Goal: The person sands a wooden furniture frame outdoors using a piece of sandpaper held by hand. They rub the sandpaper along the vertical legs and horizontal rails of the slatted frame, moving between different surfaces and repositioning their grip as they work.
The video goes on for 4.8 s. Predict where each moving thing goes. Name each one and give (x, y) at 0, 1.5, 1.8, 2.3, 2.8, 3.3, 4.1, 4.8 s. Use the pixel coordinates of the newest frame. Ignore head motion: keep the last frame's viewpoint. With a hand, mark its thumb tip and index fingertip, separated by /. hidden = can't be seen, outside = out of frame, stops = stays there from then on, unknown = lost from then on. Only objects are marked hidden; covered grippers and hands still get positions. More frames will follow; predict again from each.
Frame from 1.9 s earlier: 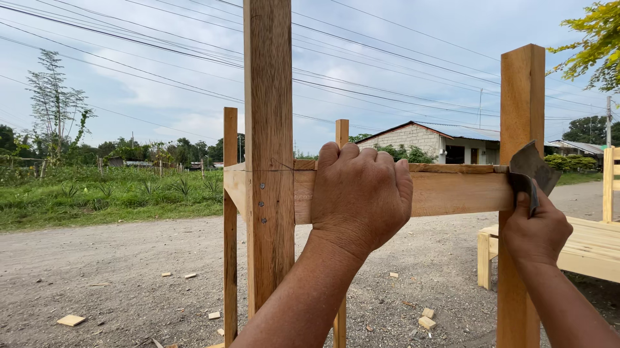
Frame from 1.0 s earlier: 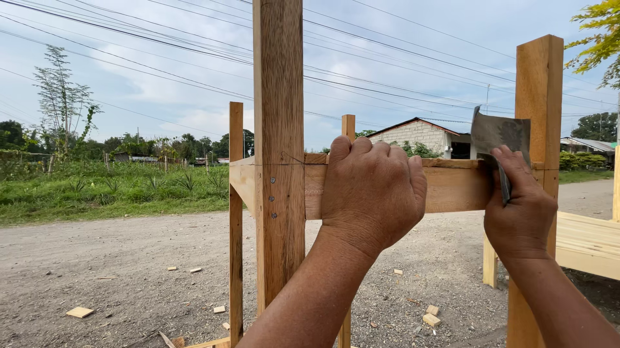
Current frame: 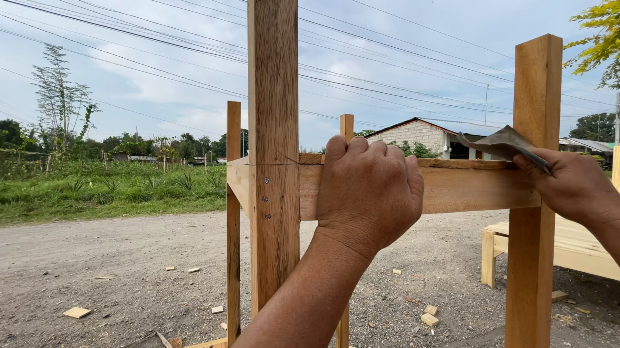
dark gray folded sandpaper: (506, 144) (393, 160) (405, 149) (389, 147) (386, 139) (443, 142) (465, 145) (402, 139)
left hand: (413, 160)/(386, 187) (387, 174)/(369, 111) (386, 169)/(359, 105) (376, 177)/(338, 112) (377, 183)/(339, 114) (388, 182)/(353, 111) (377, 182)/(369, 148) (384, 180)/(383, 138)
right hand: (518, 163)/(518, 161) (374, 167)/(365, 155) (411, 167)/(402, 155) (394, 168)/(378, 147) (386, 176)/(373, 148) (463, 175)/(450, 159) (471, 174)/(457, 154) (416, 164)/(400, 146)

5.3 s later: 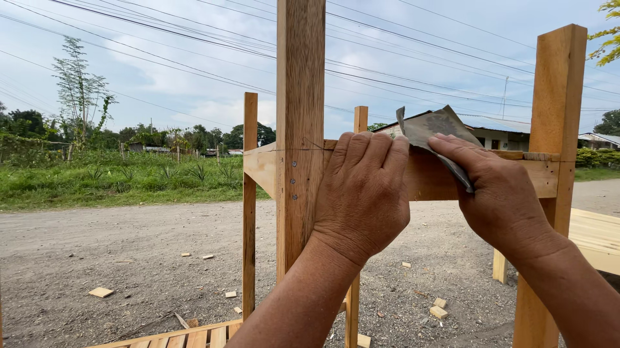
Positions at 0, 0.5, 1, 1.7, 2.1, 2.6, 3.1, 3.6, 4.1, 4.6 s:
dark gray folded sandpaper: (436, 132) (441, 132) (464, 136) (524, 145) (435, 134) (419, 127) (430, 132) (424, 173) (428, 174) (424, 177)
left hand: (387, 173)/(395, 139) (374, 173)/(390, 137) (377, 172)/(385, 146) (377, 171)/(385, 143) (378, 170)/(384, 142) (377, 168)/(380, 139) (382, 155)/(388, 116) (385, 140)/(384, 111) (389, 119)/(383, 150) (395, 108)/(387, 153)
right hand: (450, 168)/(432, 138) (466, 176)/(447, 145) (489, 174)/(470, 147) (534, 154)/(532, 152) (459, 165)/(442, 143) (437, 163)/(421, 139) (423, 183)/(414, 153) (401, 218)/(402, 189) (401, 217)/(404, 188) (390, 222)/(395, 192)

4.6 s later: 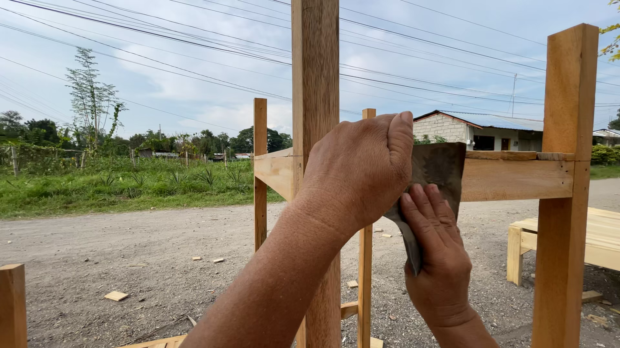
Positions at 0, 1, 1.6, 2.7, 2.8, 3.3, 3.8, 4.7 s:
dark gray folded sandpaper: (434, 178) (439, 166) (467, 158) (502, 163) (505, 163) (478, 161) (426, 173) (404, 152)
left hand: (404, 110)/(396, 155) (411, 100)/(392, 140) (414, 97)/(412, 92) (400, 112)/(399, 110) (391, 120)/(392, 117) (398, 144)/(383, 138) (392, 135)/(381, 144) (386, 145)/(387, 99)
right hand: (401, 224)/(405, 193) (391, 214)/(393, 186) (426, 200)/(426, 167) (471, 193)/(475, 163) (463, 182)/(479, 156) (462, 203)/(473, 174) (422, 220)/(425, 189) (351, 209)/(355, 177)

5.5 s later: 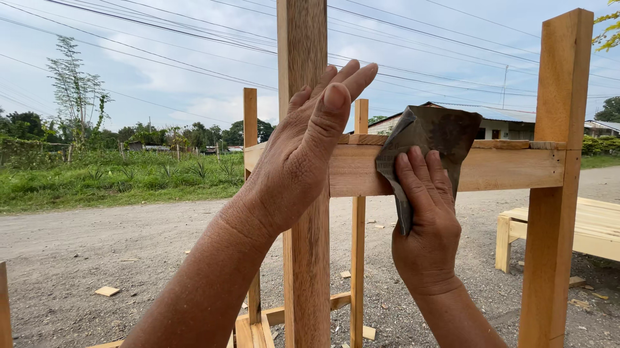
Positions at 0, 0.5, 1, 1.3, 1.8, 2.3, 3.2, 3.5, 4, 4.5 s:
dark gray folded sandpaper: (431, 147) (451, 153) (482, 156) (500, 158) (505, 156) (471, 157) (460, 171) (474, 153) (473, 154) (449, 155)
left hand: (335, 100)/(369, 62) (347, 112)/(361, 54) (417, 182)/(390, 121) (413, 222)/(415, 160) (434, 213)/(446, 159) (415, 231)/(410, 172) (383, 246)/(358, 177) (379, 245)/(360, 178) (374, 246)/(346, 172) (364, 243)/(354, 171)
right hand: (393, 179)/(397, 142) (415, 186)/(417, 156) (454, 195)/(455, 169) (476, 196)/(479, 171) (483, 197)/(484, 173) (446, 206)/(444, 178) (409, 201)/(404, 172) (449, 188)/(460, 161) (445, 187)/(452, 154) (406, 185)/(413, 158)

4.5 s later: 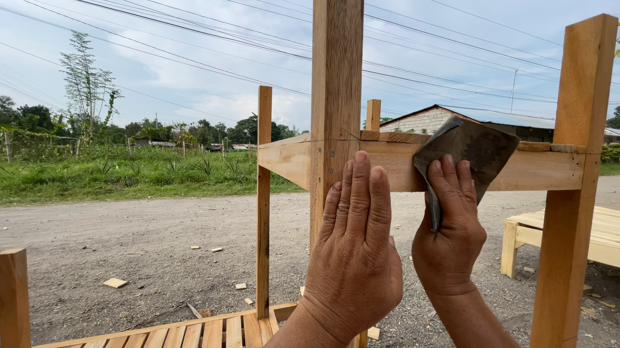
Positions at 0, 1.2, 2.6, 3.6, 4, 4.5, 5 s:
dark gray folded sandpaper: (463, 157) (404, 145) (397, 148) (450, 163) (561, 177) (583, 168) (598, 236)
left hand: (376, 242)/(370, 170) (400, 247)/(368, 173) (413, 255)/(378, 176) (445, 203)/(391, 134) (482, 195)/(428, 130) (537, 197)/(491, 131) (579, 261)/(541, 197)
right hand: (419, 186)/(426, 159) (368, 203)/(375, 171) (350, 210)/(357, 179) (413, 216)/(416, 191) (528, 186)/(538, 168) (558, 186)/(566, 167) (560, 268)/(558, 242)

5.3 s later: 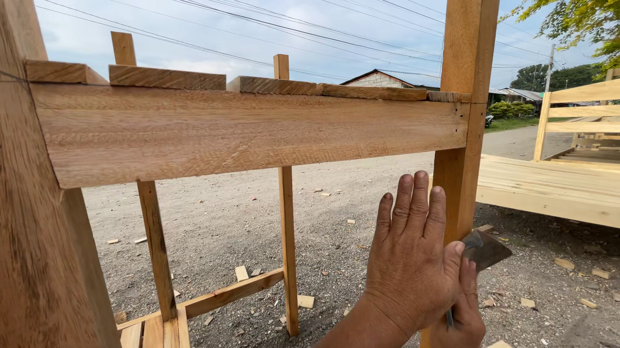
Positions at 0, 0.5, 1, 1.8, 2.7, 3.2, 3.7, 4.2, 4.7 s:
dark gray folded sandpaper: (481, 251) (476, 260) (476, 252) (481, 197) outside outside outside outside outside
left hand: (456, 244)/(432, 190) (440, 256)/(414, 204) (435, 257)/(408, 209) (437, 265)/(412, 221) (450, 314)/(420, 259) (442, 328)/(414, 274) (442, 343)/(416, 290) outside/(417, 300) outside/(407, 299)
right hand: (433, 283)/(448, 258) (436, 289)/(448, 266) (440, 277)/(452, 250) (461, 213)/(471, 193) (425, 321)/(421, 312) outside outside outside outside

